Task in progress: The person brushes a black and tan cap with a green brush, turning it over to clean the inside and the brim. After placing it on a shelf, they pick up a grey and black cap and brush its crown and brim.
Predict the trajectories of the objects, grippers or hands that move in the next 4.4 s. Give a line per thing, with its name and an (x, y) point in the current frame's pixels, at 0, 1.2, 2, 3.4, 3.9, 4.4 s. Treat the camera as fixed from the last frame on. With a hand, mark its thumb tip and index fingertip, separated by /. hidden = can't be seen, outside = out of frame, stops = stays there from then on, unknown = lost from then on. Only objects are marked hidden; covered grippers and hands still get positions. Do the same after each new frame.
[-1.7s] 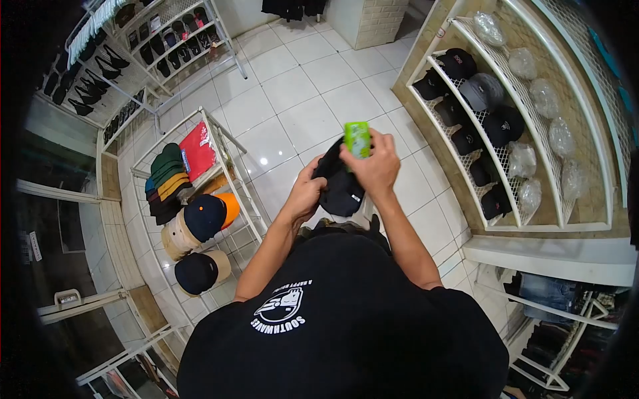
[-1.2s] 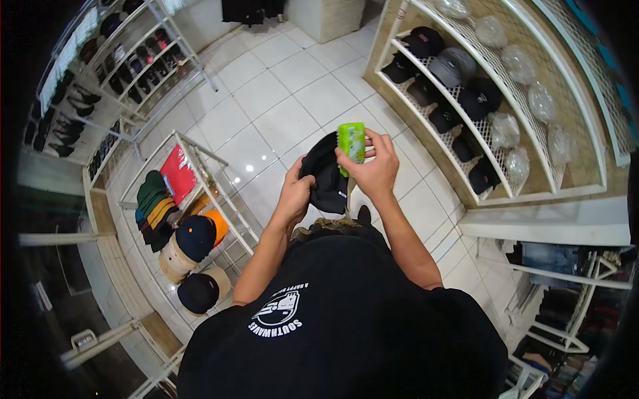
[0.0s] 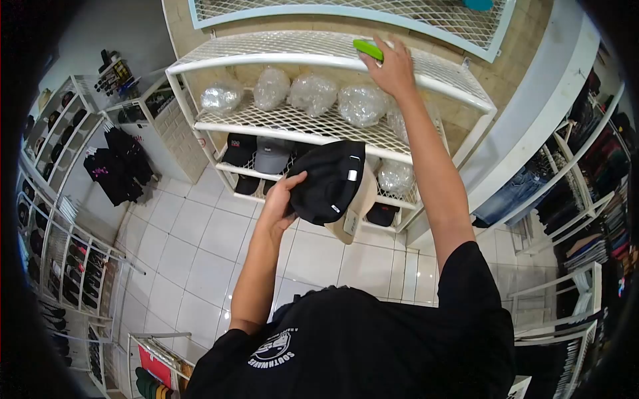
black cap with cream brim and white lettering: (332, 188) (331, 226) (332, 237) (312, 242) (305, 268) (305, 263)
crumpled clear plastic stuffing: (354, 164) (354, 164) (354, 164) (342, 209) (307, 245) (314, 242)
left hand: (305, 172)/(313, 171) (304, 230)/(313, 241) (308, 233)/(305, 244) (294, 247)/(296, 250) (289, 264)/(291, 269) (294, 263)/(293, 263)
right hand: (365, 52)/(378, 35) (310, 246)/(324, 225) (342, 213)/(355, 188) (360, 224)/(363, 201) (320, 258)/(312, 241) (309, 260)/(311, 245)

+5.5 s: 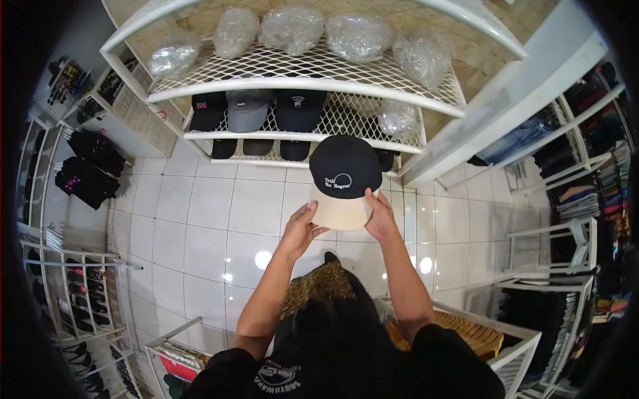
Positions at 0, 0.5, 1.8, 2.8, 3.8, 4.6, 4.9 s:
black cap with cream brim and white lettering: (343, 181) (354, 120) (349, 114) stops
black cap with tan brim and oval logo: hidden hidden hidden outside (219, 397) (305, 216) (342, 143)
left hand: (314, 201)/(321, 198) (335, 124)/(337, 121) (308, 265)/(304, 263) outside outside (258, 223)/(276, 205) (277, 129)/(303, 116)
right hand: (367, 186)/(359, 177) (366, 134)/(362, 134) (307, 256)/(304, 248) outside (212, 382)/(217, 384) (327, 162)/(317, 167) (382, 78)/(382, 60)

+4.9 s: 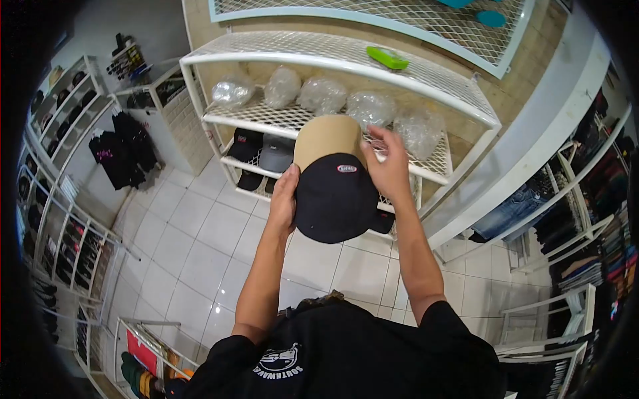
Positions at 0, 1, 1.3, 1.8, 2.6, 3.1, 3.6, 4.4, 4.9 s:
green brush: (387, 58) (205, 235) (162, 308) (145, 321) (141, 320) (155, 334) (176, 351) (180, 359) (171, 337)
black cap with tan brim and oval logo: (332, 182) (228, 275) (194, 338) (181, 368) (176, 365) (189, 373) (202, 376) (202, 379) (195, 379)
left hand: (293, 162)/(311, 159) (177, 251)/(207, 248) (138, 320)/(168, 304) (147, 361)/(164, 351) (146, 363)/(157, 352) (156, 368)/(168, 358) (167, 364)/(183, 360) (167, 366)/(179, 359) (169, 373)/(179, 365)
right hand: (364, 141)/(368, 130) (215, 244)/(186, 219) (171, 315)/(141, 302) (152, 332)/(129, 314) (147, 331)/(124, 310) (163, 342)/(135, 327) (181, 350)/(153, 339) (189, 364)/(160, 356) (174, 345)/(153, 327)

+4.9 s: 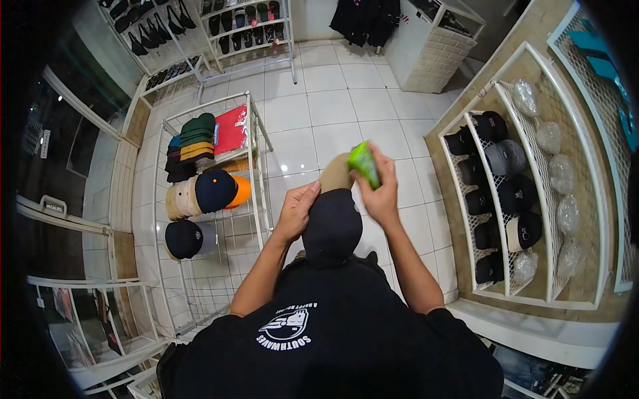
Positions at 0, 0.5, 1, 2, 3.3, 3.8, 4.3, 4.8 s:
green brush: (364, 165) (375, 166) (353, 184) (386, 172) (368, 172) (364, 168) (355, 188) (369, 164)
black cap with tan brim and oval logo: (332, 214) (338, 215) (338, 221) (350, 215) (344, 220) (344, 218) (327, 212) (338, 219)
left hand: (314, 181)/(332, 188) (320, 182)/(337, 192) (320, 180)/(337, 190) (322, 192)/(334, 184) (319, 179)/(327, 178) (320, 179)/(325, 178) (302, 169)/(311, 167) (313, 172)/(322, 170)
right hand: (357, 173)/(369, 142) (367, 176)/(381, 144) (352, 195)/(355, 163) (384, 177)/(383, 152) (361, 186)/(367, 149) (358, 179)/(364, 143) (348, 201)/(351, 161) (359, 174)/(372, 139)

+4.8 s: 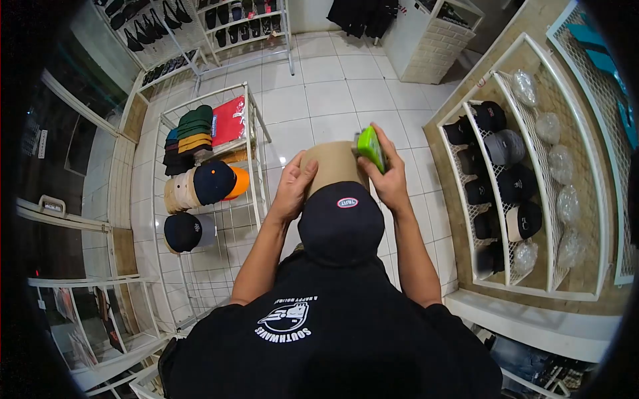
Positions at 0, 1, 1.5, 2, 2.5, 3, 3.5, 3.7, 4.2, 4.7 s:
green brush: (369, 149) (377, 144) (379, 149) (370, 148) (365, 165) (411, 158) (427, 145) (430, 170) (447, 178) (464, 172)
black cap with tan brim and oval logo: (338, 204) (348, 194) (351, 190) (341, 195) (329, 186) (369, 190) (417, 195) (432, 203) (448, 203) (458, 201)
left hand: (313, 157)/(323, 155) (315, 150)/(324, 145) (329, 147)/(336, 147) (320, 151)/(329, 147) (293, 138)/(305, 130) (337, 153)/(340, 147) (394, 193)/(396, 173) (411, 193)/(411, 174) (417, 157)/(429, 168) (437, 164)/(439, 171)
right hand: (360, 159)/(372, 123) (368, 154)/(381, 122) (369, 157)/(383, 126) (362, 160)/(373, 124) (358, 177)/(366, 146) (400, 170)/(395, 147) (418, 166)/(416, 130) (428, 186)/(423, 150) (451, 188)/(443, 165) (466, 181)/(460, 158)

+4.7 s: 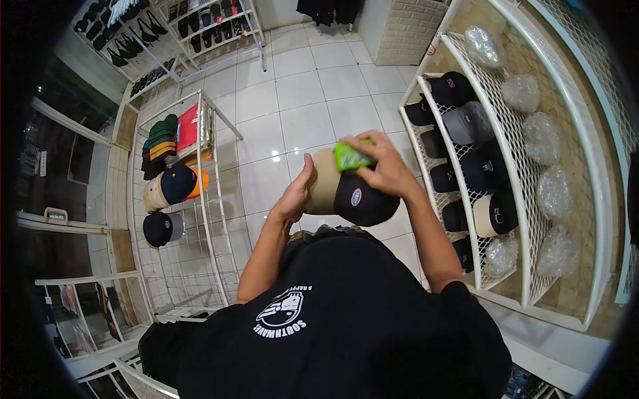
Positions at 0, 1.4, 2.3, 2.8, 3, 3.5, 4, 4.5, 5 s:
green brush: (353, 156) (377, 145) (376, 155) (356, 162) (344, 188) (355, 153) (373, 146) (354, 149) (356, 155)
black cap with tan brim and oval logo: (352, 193) (350, 184) (336, 189) (326, 176) (320, 177) (321, 179) (323, 182) stops
left hand: (305, 151)/(333, 158) (339, 162)/(347, 148) (317, 151)/(341, 155) (321, 143)/(338, 147) (313, 144)/(330, 150) (306, 147)/(324, 150) (300, 150)/(320, 150) (304, 149)/(326, 151) (306, 154)/(322, 157)
right hand: (361, 167)/(343, 139) (371, 161)/(366, 126) (368, 164)/(375, 135) (360, 175)/(351, 144) (353, 198)/(331, 176) (346, 160)/(354, 134) (364, 140)/(368, 124) (346, 149)/(353, 130) (346, 163)/(357, 132)

